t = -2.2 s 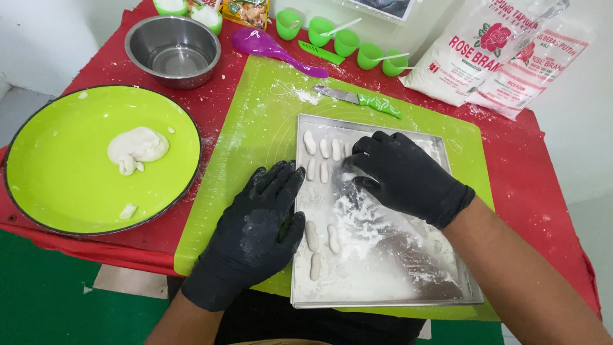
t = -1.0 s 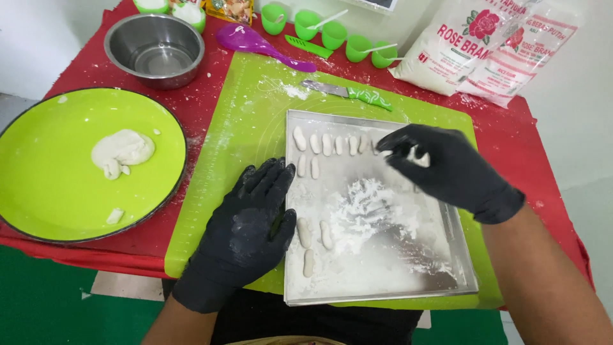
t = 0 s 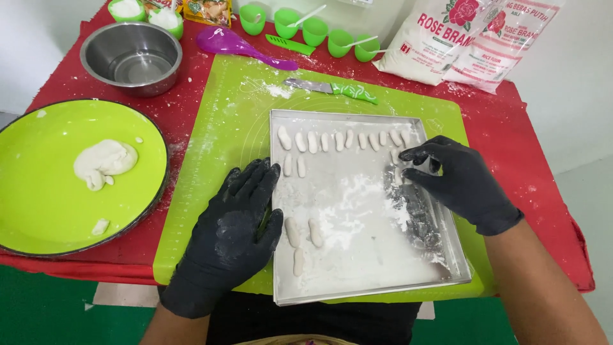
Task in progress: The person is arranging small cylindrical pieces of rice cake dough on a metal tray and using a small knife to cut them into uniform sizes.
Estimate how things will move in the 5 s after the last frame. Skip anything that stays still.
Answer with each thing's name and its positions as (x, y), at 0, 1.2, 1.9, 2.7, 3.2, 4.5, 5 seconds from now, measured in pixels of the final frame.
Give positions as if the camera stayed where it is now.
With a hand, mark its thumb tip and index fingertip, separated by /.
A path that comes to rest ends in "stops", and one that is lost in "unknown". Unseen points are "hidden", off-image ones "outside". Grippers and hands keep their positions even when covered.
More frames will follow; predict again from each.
small knife with green handle: (331, 88) (331, 88) (331, 88) (331, 88) (331, 88) (337, 87) (346, 104)
right hand: (407, 173)/(403, 156) (397, 132)/(388, 124) (313, 158)/(296, 150) (304, 113)/(290, 109) (307, 124)/(270, 133) (345, 91)/(337, 79) (354, 109)/(341, 92)

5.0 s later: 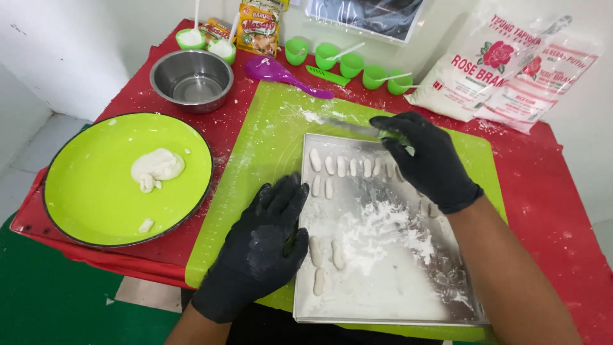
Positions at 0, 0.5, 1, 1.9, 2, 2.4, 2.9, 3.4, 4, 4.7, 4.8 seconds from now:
small knife with green handle: (379, 133) (364, 148) (364, 148) (363, 152) (363, 152) (366, 146) (365, 158) (364, 160) (360, 167) (360, 158) (363, 145)
right hand: (386, 139)/(375, 122) (373, 152)/(361, 141) (375, 152)/(362, 141) (371, 155)/(358, 146) (371, 155)/(358, 145) (381, 151)/(369, 141) (376, 160)/(368, 152) (377, 163)/(365, 152) (374, 171)/(362, 163) (377, 161)/(366, 152) (384, 148)/(375, 137)

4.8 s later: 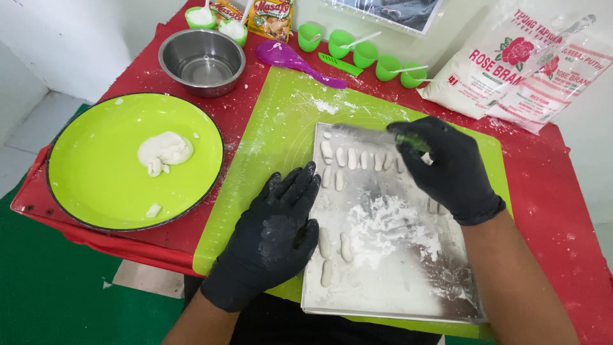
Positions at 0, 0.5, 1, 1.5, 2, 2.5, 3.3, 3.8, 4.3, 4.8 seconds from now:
small knife with green handle: (396, 137) (386, 113) (355, 116) stops
tiny white dough offcut: (328, 135) (328, 135) (328, 135) (328, 136) (261, 128) (223, 172) (250, 164) (189, 164) stops
right hand: (402, 142)/(393, 129) (389, 120)/(381, 102) (349, 128)/(337, 123) (335, 135)/(332, 132) (263, 129)/(262, 122) (220, 127)/(216, 120) (252, 167)/(243, 163) (208, 142)/(186, 132) (348, 156)/(329, 156) (336, 156)/(319, 158)

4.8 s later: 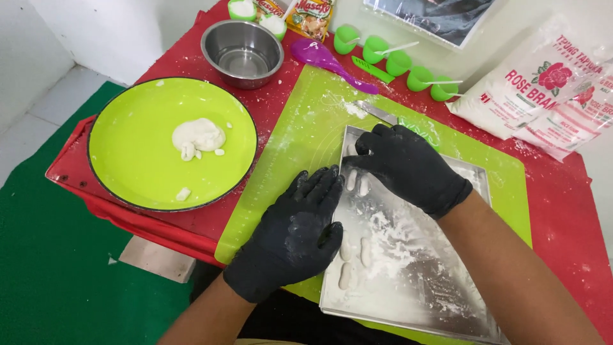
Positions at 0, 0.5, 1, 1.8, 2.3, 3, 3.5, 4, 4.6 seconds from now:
tiny white dough offcut: (354, 165) (353, 164) (352, 164) (191, 142) (142, 178) stops
left hand: (338, 225)/(341, 179) (335, 227)/(340, 180) (336, 227)/(340, 181) (332, 223)/(323, 223) (335, 228)/(339, 180) (339, 227)/(348, 181) stops
right hand: (363, 160)/(346, 160) (365, 157)/(347, 161) (361, 160)/(353, 163) (225, 142)/(185, 134) (307, 137)/(297, 121) (423, 175)/(412, 160) (371, 157)/(352, 149) (371, 135)/(359, 130) (378, 143)/(369, 135)

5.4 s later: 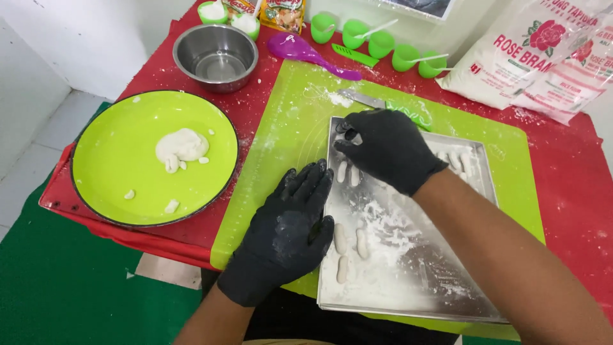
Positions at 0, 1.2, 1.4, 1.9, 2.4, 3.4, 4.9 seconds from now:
thick white dough cylinder: (343, 143) (347, 134) (352, 133) (369, 147) (365, 156) (404, 176) (445, 180)
right hand: (342, 141)/(343, 130) (349, 129)/(347, 126) (357, 128)/(342, 119) (374, 140)/(361, 130) (352, 166)/(345, 153) (371, 184)/(360, 162) (470, 175)/(462, 163)

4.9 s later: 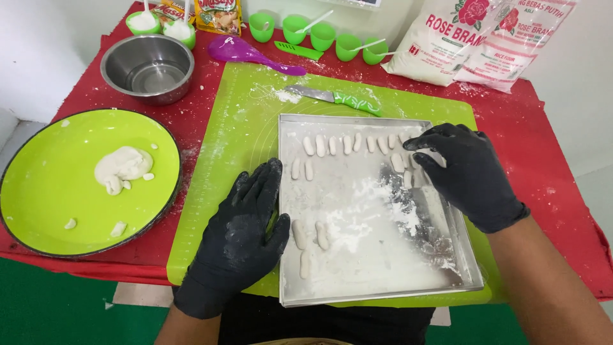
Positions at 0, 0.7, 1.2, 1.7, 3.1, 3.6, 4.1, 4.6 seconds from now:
left hand: (286, 217)/(278, 170) (285, 217)/(277, 169) (284, 217)/(278, 169) (283, 216)/(276, 169) (308, 116)/(303, 92) (297, 122)/(297, 101) (290, 118)/(285, 100) (285, 116)/(283, 110)
right hand: (416, 155)/(409, 144) (408, 166)/(399, 149) (409, 166)/(398, 149) (346, 212)/(330, 199) (411, 137)/(411, 127) (395, 148)/(394, 141) (401, 140)/(399, 132) (362, 108)/(358, 88)

